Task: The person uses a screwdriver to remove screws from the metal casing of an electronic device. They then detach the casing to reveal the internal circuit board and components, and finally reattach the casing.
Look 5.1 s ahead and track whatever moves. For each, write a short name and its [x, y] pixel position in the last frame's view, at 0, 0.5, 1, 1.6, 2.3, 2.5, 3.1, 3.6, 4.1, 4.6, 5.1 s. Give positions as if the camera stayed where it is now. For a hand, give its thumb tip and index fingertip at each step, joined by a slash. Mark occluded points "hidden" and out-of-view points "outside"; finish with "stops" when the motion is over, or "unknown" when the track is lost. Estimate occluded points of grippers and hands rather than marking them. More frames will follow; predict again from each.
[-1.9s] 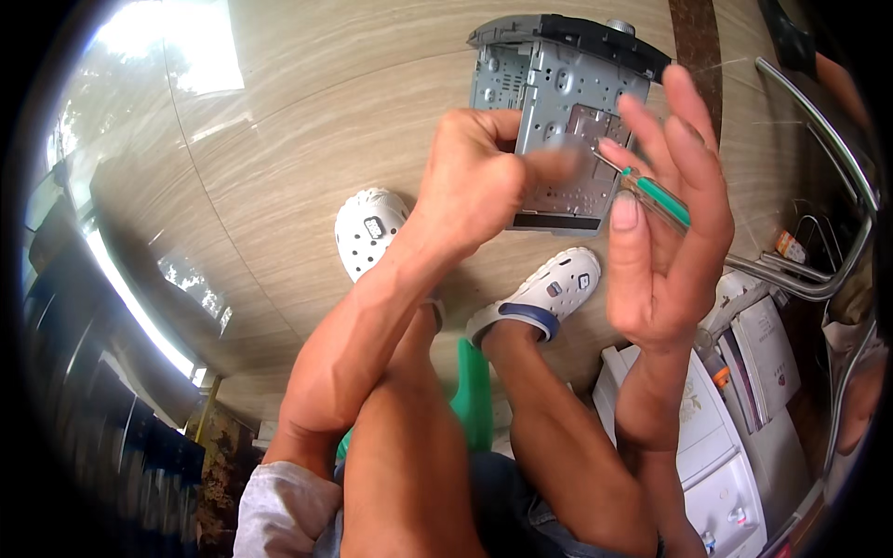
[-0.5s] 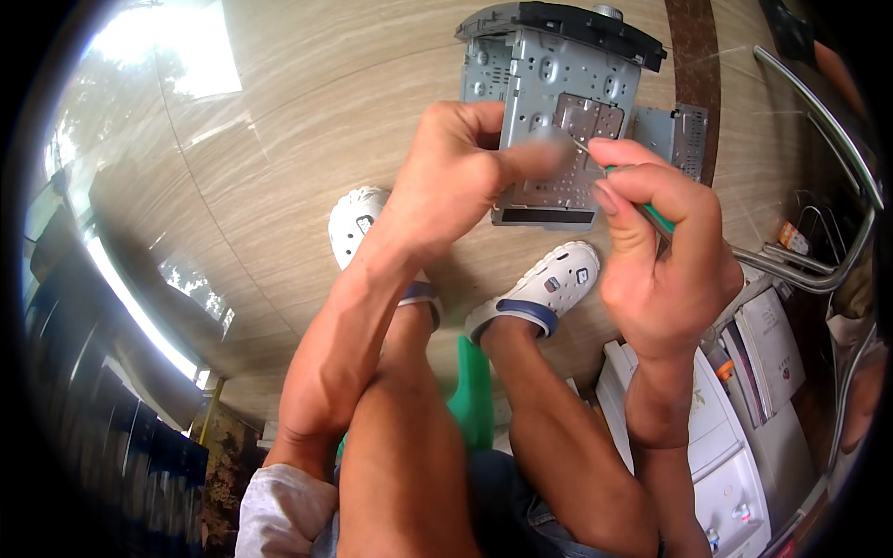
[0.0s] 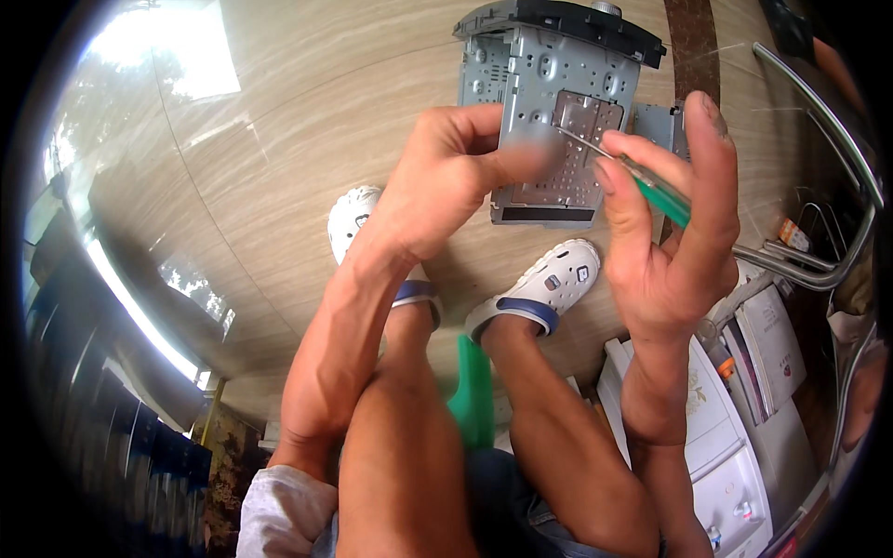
gray metal car stereo with black faceplate: [558, 109] [554, 110] [553, 111] [528, 100] [522, 100] [533, 99] [519, 97] [516, 98] [514, 97] [530, 103] [549, 111]
green-handled screwdriver: [639, 180] [623, 197] [612, 177] [688, 256] hidden hidden hidden hidden hidden [679, 209] [643, 148]
left hand: [547, 155]/[557, 148] [532, 117]/[549, 152] [508, 83]/[529, 159] [502, 106]/[509, 110] [487, 95]/[494, 105] [495, 103]/[501, 119] [480, 96]/[493, 106] [475, 95]/[490, 102] [476, 95]/[491, 100] [504, 103]/[509, 112] [514, 67]/[544, 99]
right hand: [601, 160]/[664, 106] [605, 176]/[615, 139] [597, 187]/[611, 171] [674, 240]/[671, 219] [640, 178]/[643, 171] [635, 172]/[641, 165] [661, 184]/[664, 177] [647, 174]/[652, 167] [647, 173]/[652, 168] [694, 168]/[686, 164] [605, 121]/[615, 113]

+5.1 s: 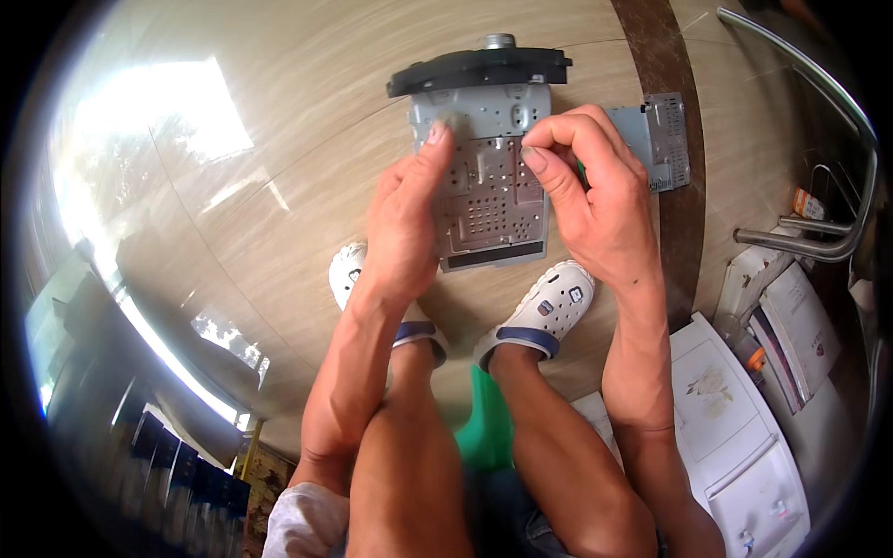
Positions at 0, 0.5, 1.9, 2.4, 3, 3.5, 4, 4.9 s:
small silver screw: hidden hidden [510, 141] [505, 140] [504, 143] [502, 144] [497, 144] [485, 142]
left hand: [433, 125]/[482, 140] [446, 122]/[497, 152] [450, 128]/[506, 153] [456, 130]/[505, 155] [484, 159]/[509, 159] [481, 159]/[506, 159] [482, 160]/[509, 158] [492, 156]/[509, 157]
right hand: [533, 151]/[542, 141] [531, 151]/[535, 136] [527, 141]/[521, 127] [521, 139]/[522, 127] [520, 131]/[524, 119] [521, 149]/[513, 130] [531, 142]/[528, 121] [617, 158]/[645, 70]

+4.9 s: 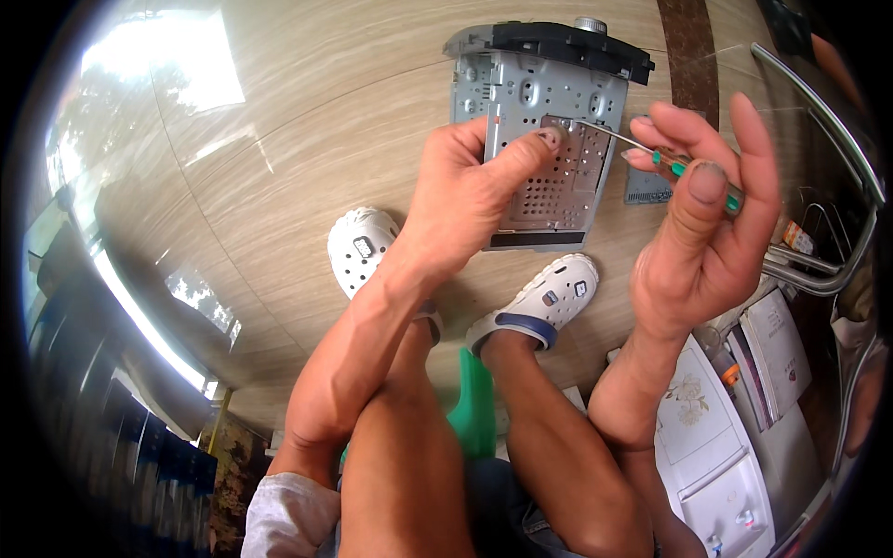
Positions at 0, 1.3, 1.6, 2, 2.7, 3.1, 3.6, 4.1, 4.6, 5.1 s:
green-handled screwdriver: [667, 162] [650, 158] [636, 165] [668, 155] [666, 152] [650, 164] [658, 161] [645, 165] [647, 167] [644, 148]
right hand: [712, 171]/[731, 99] [665, 149]/[698, 92] [650, 161]/[672, 101] [647, 106]/[676, 54] [627, 130]/[678, 57] [646, 165]/[689, 85] [637, 150]/[679, 68] [624, 126]/[673, 38] [617, 139]/[671, 54] [626, 143]/[665, 70]

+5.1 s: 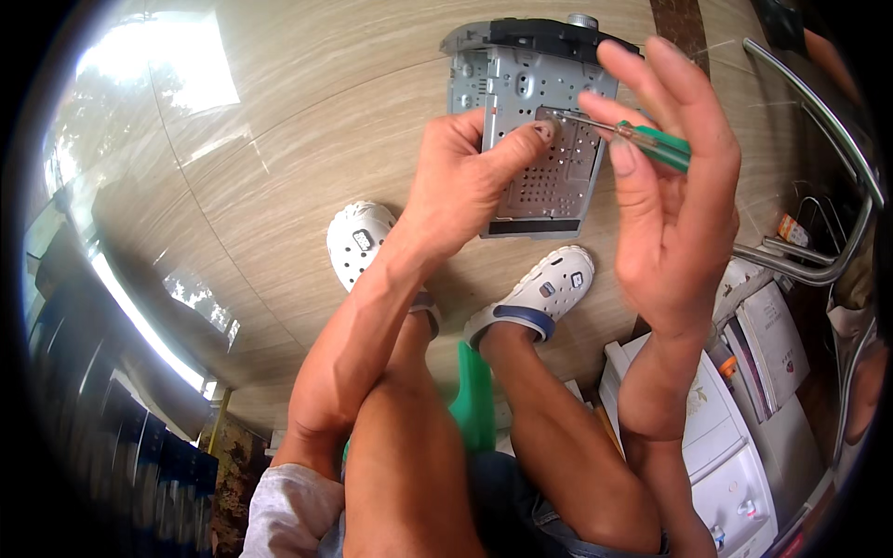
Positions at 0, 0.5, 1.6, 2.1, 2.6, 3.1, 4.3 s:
gray metal car stereo with black faceplate: [536, 124] [536, 125] [508, 113] [505, 113] [508, 112] [506, 112] [487, 111]
green-handled screwdriver: [632, 135] [631, 147] [654, 221] hidden hidden hidden [658, 199]
left hand: [548, 125]/[556, 136] [548, 125]/[554, 134] [492, 113]/[489, 94] [483, 115]/[485, 97] [489, 114]/[491, 98] [484, 112]/[488, 95] [463, 98]/[461, 91]
right hand: [615, 131]/[650, 61] [602, 132]/[624, 110] [647, 203]/[644, 194] [641, 150]/[645, 141] [632, 157]/[637, 151] [633, 149]/[638, 147] [650, 184]/[654, 175]

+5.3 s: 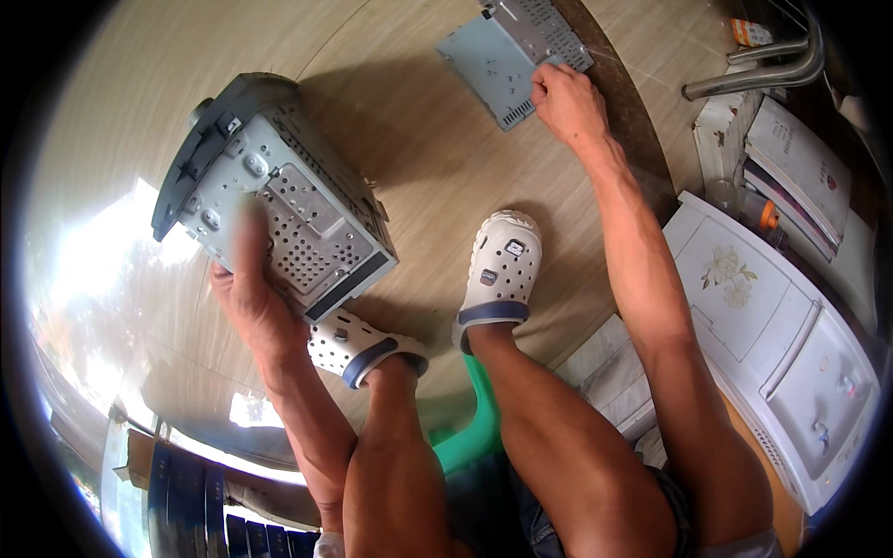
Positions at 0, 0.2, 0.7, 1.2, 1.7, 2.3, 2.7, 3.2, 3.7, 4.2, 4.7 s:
green-handled screwdriver: hidden hidden [594, 125] [588, 124] [590, 129] [593, 114] [574, 97] [567, 92] [563, 96] [555, 102] [426, 180]
left hand: [235, 228]/[253, 195] [232, 227]/[250, 196] [236, 228]/[253, 196] [235, 224]/[252, 193] [235, 226]/[252, 194] [243, 222]/[251, 193] [222, 224]/[239, 195] [227, 227]/[243, 196] [235, 222]/[247, 199] [257, 215]/[276, 203] [250, 218]/[290, 190]
right hand: [540, 83]/[539, 79] [538, 81]/[540, 76] [583, 77]/[571, 66] [587, 82]/[578, 70] [598, 83]/[589, 69] [562, 88]/[559, 84] [548, 89]/[550, 80] [552, 83]/[551, 75] [548, 76]/[550, 74] [513, 71]/[512, 68] [371, 177]/[363, 163]

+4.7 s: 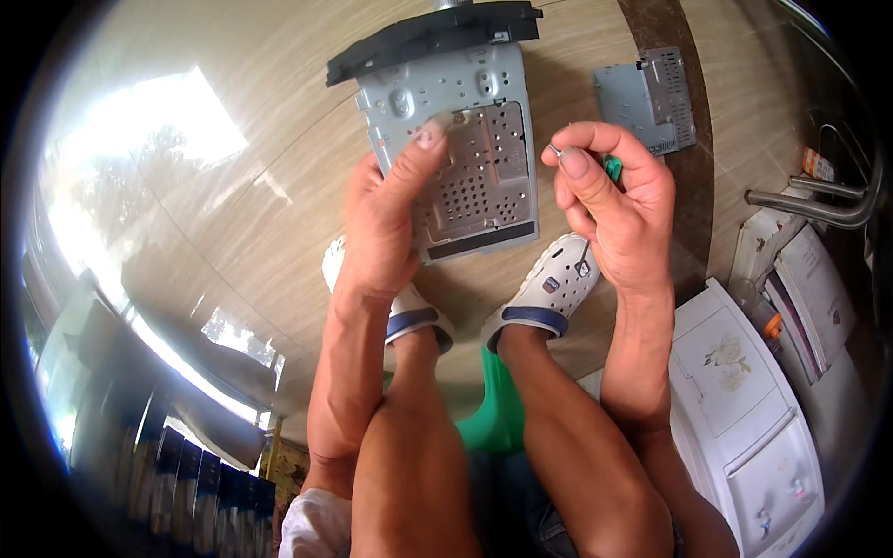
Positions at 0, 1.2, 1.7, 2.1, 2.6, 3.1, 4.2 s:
green-handled screwdriver: [608, 179] [572, 180] [578, 183] [612, 166] [638, 212] [594, 215] [585, 219]
small silver screw: [555, 151] [513, 156] stops
left hand: [429, 123]/[458, 123] [438, 128]/[476, 139] [443, 132]/[477, 140] [442, 134]/[476, 144] [489, 169]/[484, 148] [491, 162]/[485, 156] [492, 162]/[488, 149]
right hand: [568, 153]/[555, 139] [523, 159]/[526, 149] [527, 157]/[531, 143] [571, 151]/[571, 114] [675, 254]/[694, 182] [621, 254]/[651, 186] [603, 251]/[631, 194]

